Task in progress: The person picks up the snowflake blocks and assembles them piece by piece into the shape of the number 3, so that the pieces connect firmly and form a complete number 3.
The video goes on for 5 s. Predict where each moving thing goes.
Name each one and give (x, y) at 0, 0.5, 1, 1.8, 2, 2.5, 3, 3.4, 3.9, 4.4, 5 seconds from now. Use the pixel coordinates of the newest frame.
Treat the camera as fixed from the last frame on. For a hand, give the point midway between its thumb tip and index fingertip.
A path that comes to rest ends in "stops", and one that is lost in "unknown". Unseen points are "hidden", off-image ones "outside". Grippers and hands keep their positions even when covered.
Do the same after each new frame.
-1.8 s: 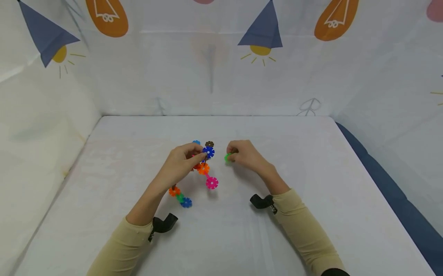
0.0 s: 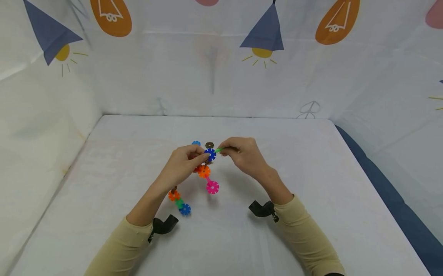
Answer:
light green snowflake block: (219, 150) (216, 154) (215, 156) (213, 152) (213, 152) (209, 148) (209, 149) (209, 149) (211, 152) (216, 157) (216, 154)
right hand: (219, 152) (220, 153) (218, 154) (223, 147) (231, 142) (246, 139) (228, 151) (214, 160) (203, 159) stops

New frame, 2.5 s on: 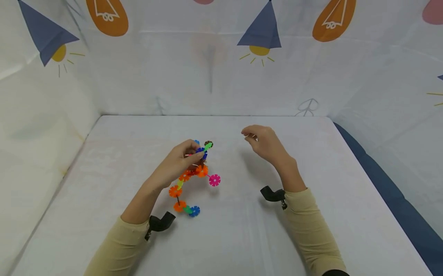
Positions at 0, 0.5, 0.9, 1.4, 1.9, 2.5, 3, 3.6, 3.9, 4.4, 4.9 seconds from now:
light green snowflake block: (208, 146) (207, 147) (207, 148) (210, 151) (215, 156) (214, 152) (209, 149) (208, 146) (209, 148) (209, 150) (211, 151)
left hand: (202, 155) (203, 153) (204, 153) (208, 156) (213, 160) (212, 157) (207, 154) (205, 155) (207, 157) stops
right hand: (245, 137) (227, 150) (213, 159) (202, 158) (201, 160) (204, 160) (216, 150) (219, 141) stops

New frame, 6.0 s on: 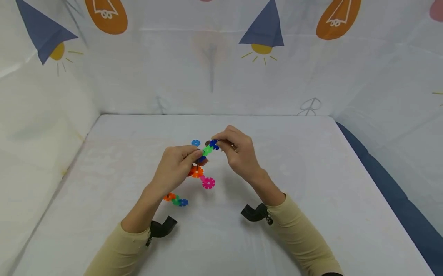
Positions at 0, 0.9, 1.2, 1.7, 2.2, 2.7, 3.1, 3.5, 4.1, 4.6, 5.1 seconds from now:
multicolored snowflake block assembly: (197, 172) (200, 172) (198, 171) (202, 170) (208, 170) (205, 177) (202, 177) (198, 179) (198, 183) stops
light green snowflake block: (207, 150) (209, 151) (208, 151) (206, 147) (210, 147) (202, 155) (198, 156) (191, 156) (192, 158) (195, 159) (195, 161)
dark blue snowflake block: (215, 144) (215, 146) (214, 146) (213, 140) (213, 139) (206, 147) (201, 146) (195, 147) (196, 149) (199, 152) (201, 152)
left hand: (203, 158) (204, 158) (204, 157) (204, 155) (207, 154) (202, 149) (198, 149) (192, 148) (194, 150) (197, 152) (197, 153)
right hand: (215, 141) (215, 143) (214, 143) (216, 136) (216, 139) (208, 146) (206, 147) (204, 159) (200, 174) (203, 170) (206, 157)

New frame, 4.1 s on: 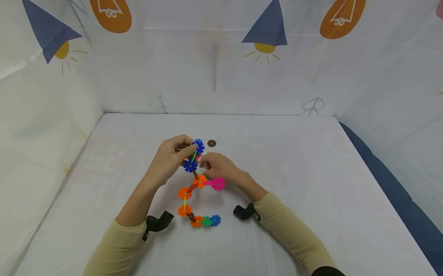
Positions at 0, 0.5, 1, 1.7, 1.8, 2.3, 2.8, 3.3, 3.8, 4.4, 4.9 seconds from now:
light green snowflake block: (195, 156) (197, 158) (198, 159) (196, 157) (196, 158) (197, 159) (194, 161) (194, 161) (195, 160) (192, 165) (189, 165)
left hand: (196, 148) (199, 150) (199, 151) (197, 150) (198, 150) (200, 152) (197, 153) (198, 153) (198, 151) (204, 153) (202, 153)
right hand: (202, 173) (205, 169) (208, 156) (212, 145) (212, 146) (213, 150) (211, 152) (211, 152) (209, 149) stops

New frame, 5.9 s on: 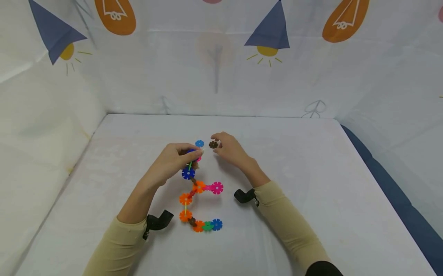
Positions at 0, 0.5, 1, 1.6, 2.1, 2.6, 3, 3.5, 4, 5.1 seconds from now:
brown snowflake block: (213, 144) (211, 148) (216, 155) (220, 159) (220, 162) (217, 157) (220, 146) (216, 145) (215, 145) (212, 145)
right hand: (213, 145) (210, 150) (216, 158) (219, 160) (222, 164) (217, 155) (221, 144) (218, 143) (216, 143) (213, 144)

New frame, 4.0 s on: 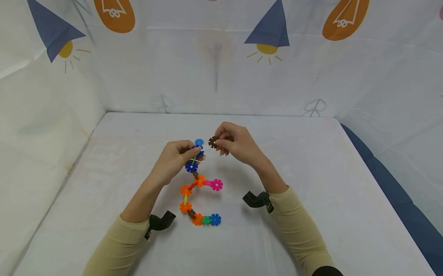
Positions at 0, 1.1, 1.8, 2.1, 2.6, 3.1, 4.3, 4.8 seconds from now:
multicolored snowflake block assembly: (200, 181) (199, 180) (201, 181) (200, 181) (200, 180) (197, 181) (186, 184) (186, 184)
light green snowflake block: (194, 160) (191, 160) (193, 161) (192, 161) (193, 159) (187, 161) (173, 166) (173, 166)
dark blue snowflake block: (198, 152) (195, 152) (197, 152) (196, 152) (196, 152) (191, 155) (174, 158) (174, 158)
brown snowflake block: (214, 143) (211, 144) (211, 144) (211, 144) (209, 142) (203, 144) (188, 145) (189, 145)
left hand: (200, 152) (198, 151) (200, 151) (200, 151) (197, 149) (200, 144) (185, 144) (186, 144)
right hand: (215, 141) (212, 142) (213, 143) (212, 143) (210, 140) (205, 142) (192, 162) (187, 166)

